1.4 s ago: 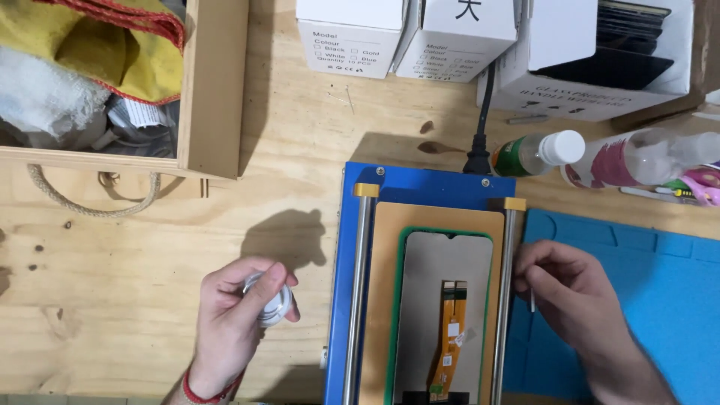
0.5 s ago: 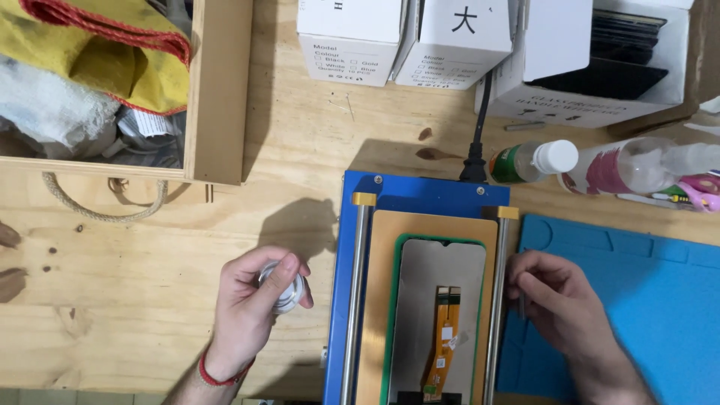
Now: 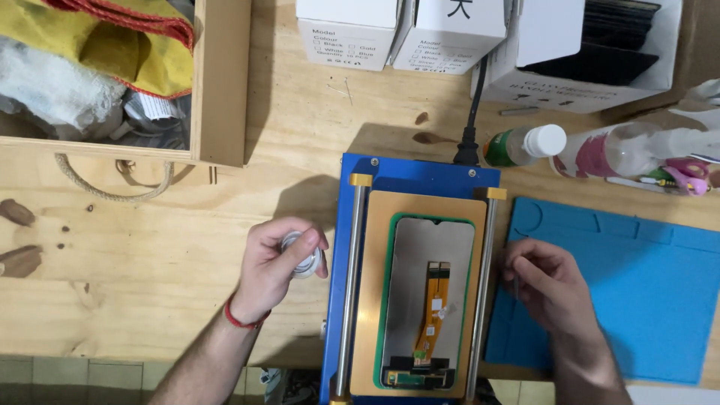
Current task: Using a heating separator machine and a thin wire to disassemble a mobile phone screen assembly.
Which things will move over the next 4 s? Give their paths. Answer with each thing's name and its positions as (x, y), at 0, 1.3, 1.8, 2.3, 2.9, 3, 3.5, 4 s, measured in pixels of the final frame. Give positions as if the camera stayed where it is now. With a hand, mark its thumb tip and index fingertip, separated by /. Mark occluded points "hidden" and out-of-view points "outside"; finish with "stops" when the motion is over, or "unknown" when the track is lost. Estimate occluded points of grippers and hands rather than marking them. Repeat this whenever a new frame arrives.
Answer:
white spool of thin wire: (300, 253) (296, 250) (297, 253) (294, 251) (295, 258) (294, 259) (279, 259) (286, 266)
small metal rod: (516, 286) (494, 280) (495, 259) (511, 275) (525, 283) (527, 282) (517, 275) (513, 274)
left hand: (316, 237)/(323, 249) (311, 234)/(317, 249) (309, 236)/(317, 243) (307, 232)/(316, 241) (310, 238)/(317, 248) (309, 240)/(316, 255) (295, 238)/(303, 255) (303, 245)/(310, 264)
right hand: (518, 261)/(509, 266) (504, 259)/(494, 265) (511, 245)/(504, 252) (522, 249)/(510, 254) (519, 253)/(513, 256) (521, 255)/(515, 258) (515, 252)/(507, 250) (515, 251)/(506, 251)

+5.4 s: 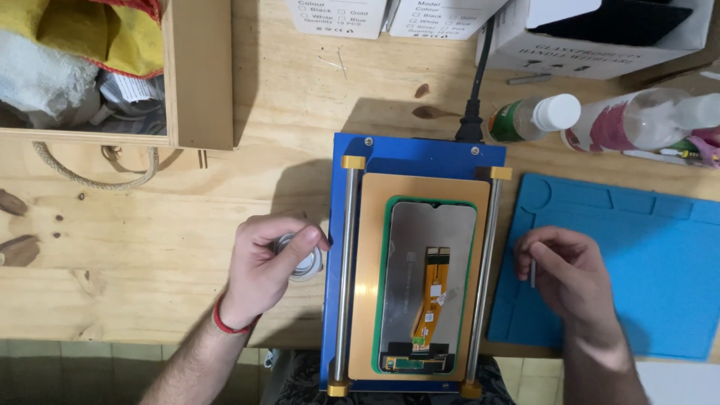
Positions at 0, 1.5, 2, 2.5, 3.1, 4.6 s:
white spool of thin wire: (299, 255) (275, 261) (263, 266) (277, 260) (280, 254) (295, 254)
left hand: (316, 230)/(328, 247) (288, 237)/(302, 253) (273, 240)/(287, 255) (291, 238)/(303, 254) (296, 230)/(305, 250) (312, 230)/(320, 246)

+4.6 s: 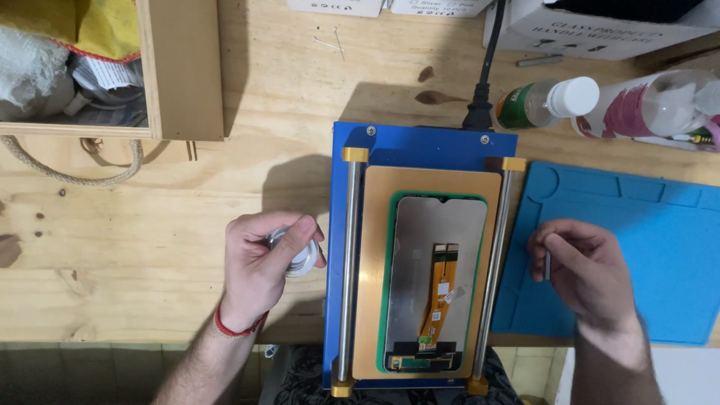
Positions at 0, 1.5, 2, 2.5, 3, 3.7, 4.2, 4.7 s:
white spool of thin wire: (294, 251) (277, 262) (281, 258) (291, 257) (294, 251) (294, 264) (286, 266) (276, 270)
small metal rod: (547, 264) (529, 259) (532, 263) (538, 268) (545, 271) (546, 266) (544, 264) (539, 266)
left hand: (311, 224)/(320, 241) (292, 234)/(303, 255) (294, 232)/(306, 252) (306, 234)/(315, 250) (317, 237)/(314, 241) (303, 240)/(318, 249) (295, 242)/(309, 255) (284, 247)/(297, 256)
right hand: (550, 239)/(537, 238) (531, 234)/(521, 232) (533, 238)/(522, 239) (538, 242)/(528, 243) (547, 246)/(535, 250) (548, 240)/(538, 242) (546, 240)/(534, 240) (542, 243)/(530, 240)

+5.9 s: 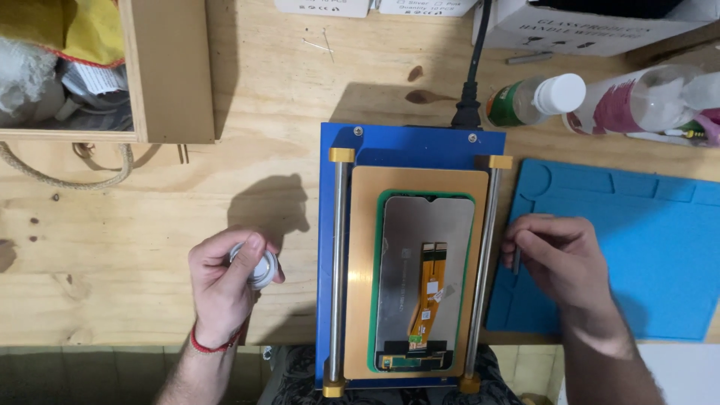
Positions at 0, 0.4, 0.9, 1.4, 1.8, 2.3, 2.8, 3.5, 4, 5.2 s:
white spool of thin wire: (254, 264) (259, 262) (272, 259) (283, 254) (287, 252) (278, 255) (259, 262) (256, 262) (267, 253) (283, 254)
small metal rod: (516, 259) (520, 263) (527, 266) (538, 271) (545, 272) (544, 267) (537, 265) (529, 263) (530, 268) (548, 275)
left hand: (259, 240)/(274, 251) (265, 237)/(279, 248) (283, 238)/(295, 250) (296, 233)/(306, 243) (299, 228)/(309, 241) (292, 231)/(302, 243) (271, 238)/(283, 250) (266, 239)/(280, 251) (279, 232)/(290, 244) (297, 233)/(307, 236)
right hand: (520, 239)/(508, 235) (523, 243)/(511, 239) (530, 244)/(517, 243) (543, 246)/(537, 255) (546, 245)/(540, 255) (542, 239)/(541, 251) (538, 237)/(537, 249) (528, 236)/(527, 248) (528, 241)/(525, 250) (548, 248)/(545, 259)

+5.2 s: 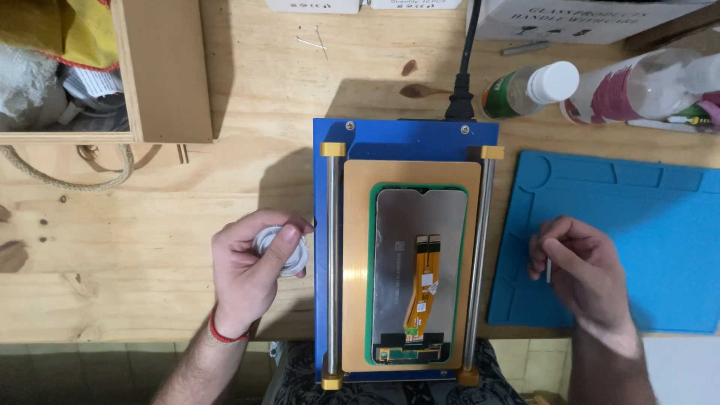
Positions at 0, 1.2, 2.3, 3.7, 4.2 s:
white spool of thin wire: (281, 251) (267, 269) (249, 284) (279, 261) (287, 255)
small metal rod: (549, 269) (541, 260) (525, 262) (545, 272) (555, 274)
left hand: (294, 230)/(305, 233) (278, 247)/(290, 253) (258, 262)/(270, 271) (292, 242)/(302, 250) (300, 232)/(311, 242)
right hand: (548, 242)/(546, 253) (538, 233)/(537, 242) (522, 235)/(518, 242) (544, 247)/(538, 254) (554, 250)/(548, 255)

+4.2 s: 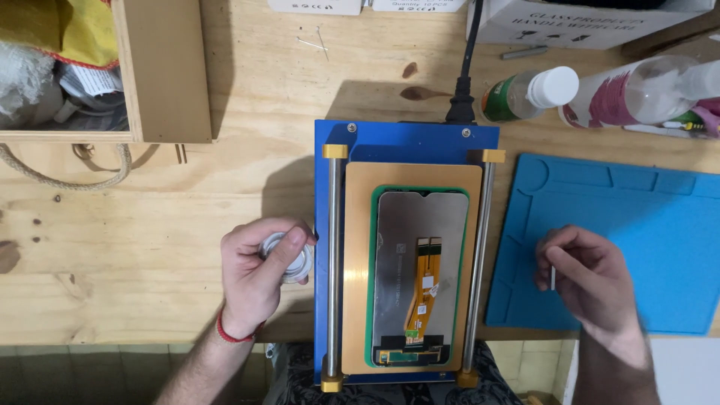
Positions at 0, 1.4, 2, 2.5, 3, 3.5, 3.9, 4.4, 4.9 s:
white spool of thin wire: (287, 256) (255, 277) (233, 286) (235, 280) (248, 270) (264, 262) (276, 259) (285, 261) (280, 267)
small metal rod: (552, 276) (529, 265) (520, 258) (514, 267) (521, 275) (530, 280) (539, 285) (547, 289) (544, 280)
left hand: (299, 234)/(311, 243) (264, 256)/(277, 258) (240, 261)/(252, 266) (241, 256)/(254, 263) (256, 250)/(268, 248) (274, 240)/(286, 249) (288, 238)/(298, 248) (305, 241)/(308, 248) (295, 246)/(304, 255)
right hand: (552, 252)/(546, 257) (528, 242)/(520, 246) (519, 235)/(513, 241) (513, 242)/(507, 249) (518, 250)/(511, 256) (527, 256)/(520, 261) (536, 260)/(530, 268) (547, 264)/(540, 272) (541, 256)/(536, 261)

